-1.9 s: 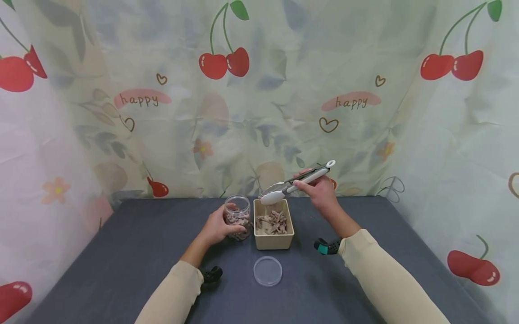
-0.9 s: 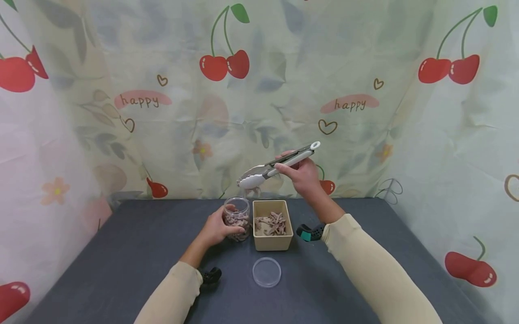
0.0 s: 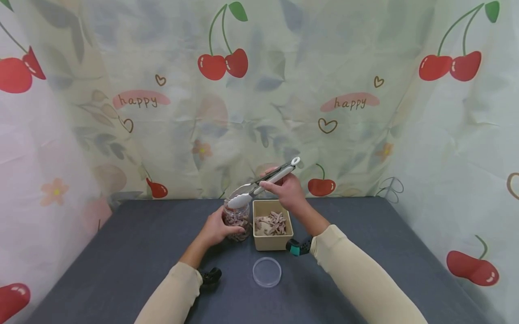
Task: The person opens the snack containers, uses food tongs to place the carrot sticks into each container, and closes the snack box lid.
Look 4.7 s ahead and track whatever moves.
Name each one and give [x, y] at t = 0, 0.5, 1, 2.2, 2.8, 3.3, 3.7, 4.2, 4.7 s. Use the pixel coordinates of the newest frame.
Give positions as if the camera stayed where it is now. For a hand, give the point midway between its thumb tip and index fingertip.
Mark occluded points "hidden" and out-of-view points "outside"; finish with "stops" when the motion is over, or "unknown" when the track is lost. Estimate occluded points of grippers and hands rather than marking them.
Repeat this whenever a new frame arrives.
metal food tongs with white tips: [264, 183] [259, 188] [268, 182] [297, 189] [297, 195] [293, 198] stops
bunch of pinkish shredded strips: [232, 205] [233, 211] [236, 215] hidden hidden hidden hidden hidden hidden
right hand: [262, 178] [258, 183] [267, 177] [295, 183] [294, 189] [288, 194] stops

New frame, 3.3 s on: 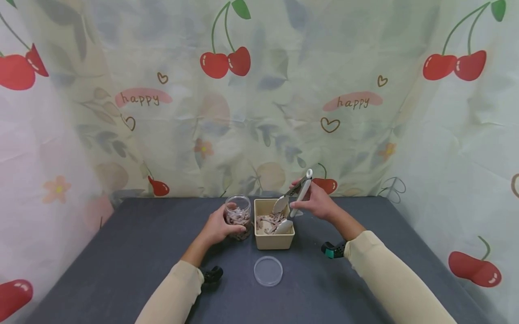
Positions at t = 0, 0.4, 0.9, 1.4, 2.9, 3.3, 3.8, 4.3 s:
metal food tongs with white tips: [295, 197] [295, 196] [295, 200] [294, 199] [296, 203] [296, 201] [297, 192] [297, 180]
bunch of pinkish shredded strips: hidden hidden hidden hidden [268, 222] [267, 221] [266, 213] [263, 197]
right hand: [290, 193] [290, 194] [290, 195] [291, 194] [293, 200] [293, 197] [295, 188] [295, 175]

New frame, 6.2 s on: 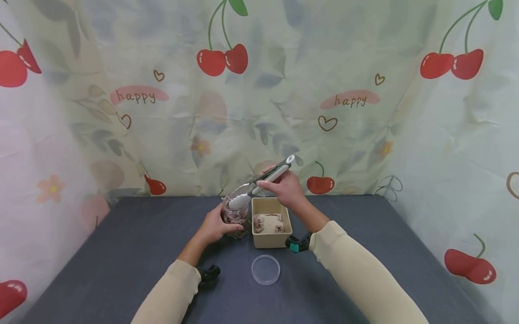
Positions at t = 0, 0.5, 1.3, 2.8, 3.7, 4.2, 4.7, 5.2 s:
metal food tongs with white tips: [261, 183] [258, 184] [267, 177] [295, 192] [292, 195] stops
right hand: [260, 178] [258, 179] [266, 172] [293, 185] [288, 192] stops

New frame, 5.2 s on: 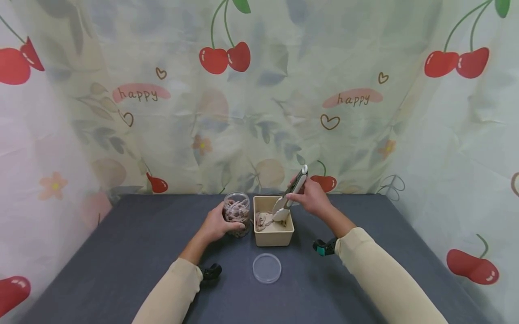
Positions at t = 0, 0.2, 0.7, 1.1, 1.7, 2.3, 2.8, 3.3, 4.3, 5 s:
metal food tongs with white tips: [290, 193] [292, 193] [294, 187] [293, 178] [281, 171] [274, 174] [292, 173] [297, 184] [291, 205] [290, 203]
bunch of pinkish shredded strips: [272, 221] [275, 219] [271, 214] [264, 200] [244, 193] [234, 198] [236, 198] hidden hidden hidden
right hand: [288, 189] [288, 189] [291, 184] [291, 174] [281, 167] [276, 168] [292, 168] [297, 180] [291, 199] [290, 197]

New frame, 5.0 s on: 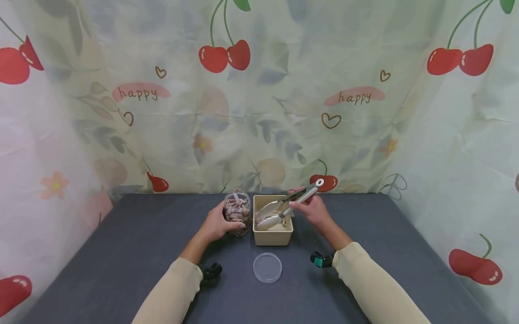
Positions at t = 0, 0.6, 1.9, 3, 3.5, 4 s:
metal food tongs with white tips: [290, 202] [291, 203] [297, 197] [296, 200] [295, 192] [296, 177]
bunch of pinkish shredded strips: [259, 221] [259, 220] [265, 218] [267, 221] [264, 214] [260, 198]
right hand: [290, 197] [291, 197] [296, 190] [294, 194] [296, 187] [295, 173]

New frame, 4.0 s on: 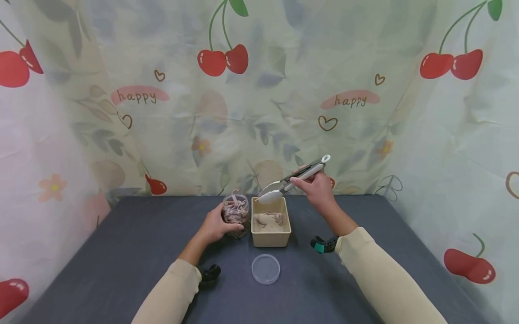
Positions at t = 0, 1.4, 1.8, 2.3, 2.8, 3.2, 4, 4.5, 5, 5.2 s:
metal food tongs with white tips: [294, 178] [270, 172] [270, 173] [270, 175] [262, 181] [264, 180] [275, 174] [289, 172] [313, 176] [321, 180]
bunch of pinkish shredded strips: [258, 200] [232, 193] [233, 193] [234, 196] [231, 204] hidden hidden hidden hidden hidden
right hand: [293, 174] [270, 168] [271, 167] [271, 170] [263, 177] [265, 176] [275, 170] [288, 168] [311, 171] [319, 174]

